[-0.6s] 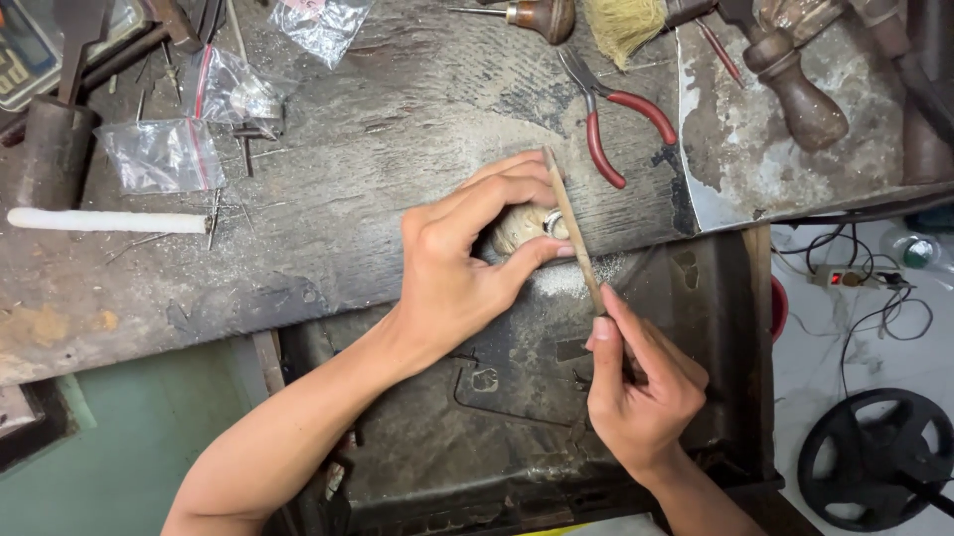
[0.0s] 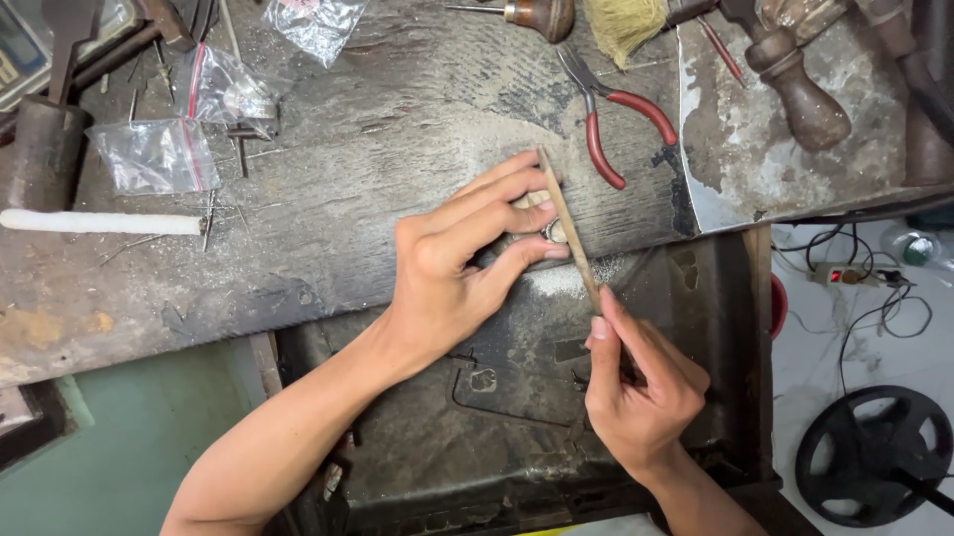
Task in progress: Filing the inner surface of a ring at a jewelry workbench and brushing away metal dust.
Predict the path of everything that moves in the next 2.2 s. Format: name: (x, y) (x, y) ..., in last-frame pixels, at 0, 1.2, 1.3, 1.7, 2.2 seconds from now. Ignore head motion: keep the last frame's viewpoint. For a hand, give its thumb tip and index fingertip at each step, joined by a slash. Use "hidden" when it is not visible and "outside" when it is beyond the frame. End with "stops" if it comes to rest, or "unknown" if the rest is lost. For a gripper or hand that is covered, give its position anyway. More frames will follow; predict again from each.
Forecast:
long metal hand file: (571, 235) (555, 196) (555, 197) (553, 195) (555, 213)
right hand: (598, 321)/(606, 293) (597, 297)/(600, 269) (594, 301)/(602, 270) (595, 297)/(602, 267) (595, 306)/(602, 275)

